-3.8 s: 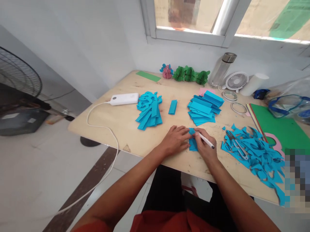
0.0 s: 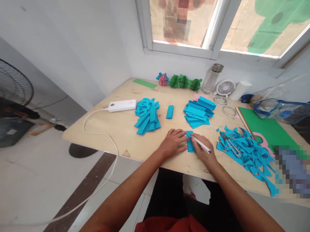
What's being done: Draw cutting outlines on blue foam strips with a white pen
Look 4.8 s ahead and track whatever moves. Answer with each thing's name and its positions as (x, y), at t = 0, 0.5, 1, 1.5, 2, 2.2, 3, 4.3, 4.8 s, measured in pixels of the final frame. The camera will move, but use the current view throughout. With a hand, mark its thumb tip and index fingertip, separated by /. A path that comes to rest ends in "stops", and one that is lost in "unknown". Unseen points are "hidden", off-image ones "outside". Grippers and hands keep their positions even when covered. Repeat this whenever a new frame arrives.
white pen: (201, 144) (199, 147) (205, 141) (203, 135) (203, 136) (204, 136) (207, 142) (204, 138) (207, 139)

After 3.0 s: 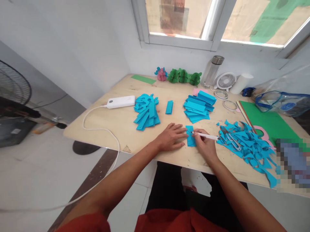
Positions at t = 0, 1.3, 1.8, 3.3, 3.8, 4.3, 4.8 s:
white pen: (206, 136) (204, 132) (207, 133) (201, 147) (205, 138) stops
left hand: (184, 145)/(189, 137) (183, 144)/(189, 137) (183, 144)/(188, 137) (183, 155)/(189, 145) stops
right hand: (194, 133)/(193, 132) (193, 131)/(193, 133) (193, 130)/(193, 131) (193, 142)/(190, 136) (194, 136)/(193, 135) (191, 136)/(192, 137) (193, 136)/(193, 138)

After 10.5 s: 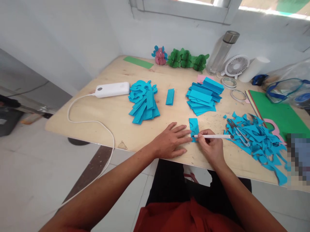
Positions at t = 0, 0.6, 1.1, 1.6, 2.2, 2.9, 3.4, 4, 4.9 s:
white pen: (213, 136) (213, 137) (215, 137) (216, 137) (217, 139) (210, 139) (206, 142) (212, 139) (213, 139)
left hand: (185, 152)/(192, 142) (185, 152)/(192, 142) (185, 151)/(192, 142) (185, 151)/(192, 142) (186, 152)/(193, 143) (184, 152)/(194, 143) (186, 152)/(194, 144) (181, 128)/(184, 124) (185, 130)/(186, 131)
right hand: (199, 135)/(198, 137) (199, 136)/(198, 139) (201, 135)/(200, 138) (202, 134)/(201, 136) (204, 132)/(201, 131) (204, 134)/(199, 128) (203, 134)/(198, 124) (208, 133)/(203, 124) (209, 133)/(204, 124)

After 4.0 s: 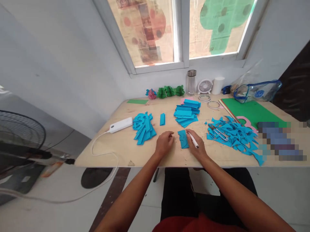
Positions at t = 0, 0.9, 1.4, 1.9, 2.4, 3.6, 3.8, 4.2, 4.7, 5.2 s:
white pen: (193, 140) (194, 140) (199, 142) (200, 140) (200, 141) (203, 139) (202, 141) (203, 140) (203, 139) (203, 141)
curvy blue cutout template: (183, 139) (184, 137) (188, 133) (188, 131) (189, 130) stops
blue rectangular strip: (184, 139) (184, 139) (184, 139) (172, 134) (160, 129) stops
left hand: (172, 139)/(174, 135) (175, 139)/(175, 140) (178, 138)/(178, 133) (174, 142)/(177, 136) (177, 121)/(179, 118) (181, 143)/(185, 138) (184, 146)/(188, 142) (187, 144)/(184, 142) (186, 145)/(185, 144) (182, 145)/(186, 135)
right hand: (189, 136)/(185, 131) (189, 136)/(186, 131) (191, 136)/(190, 131) (192, 134)/(191, 131) (193, 134)/(192, 130) (194, 133)/(194, 130) stops

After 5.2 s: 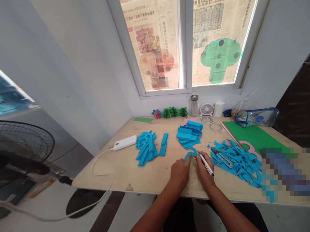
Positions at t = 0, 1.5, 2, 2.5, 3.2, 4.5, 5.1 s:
white pen: (206, 164) (204, 162) (199, 163) (201, 171) (196, 175) stops
curvy blue cutout template: (193, 151) (193, 151) (190, 155) (191, 159) (188, 159) (188, 164) (187, 164)
blue rectangular strip: (188, 158) (185, 161) (189, 163) (189, 165) (188, 164) stops
left hand: (185, 167)/(189, 157) (188, 170)/(188, 162) (187, 169)/(189, 164) (184, 168)/(188, 166) (185, 168)/(187, 162) stops
right hand: (197, 154)/(198, 151) (197, 155)/(196, 151) (192, 158)/(191, 154) (195, 165)/(193, 157) (194, 168)/(188, 160) (192, 170)/(185, 160) (190, 169)/(185, 161)

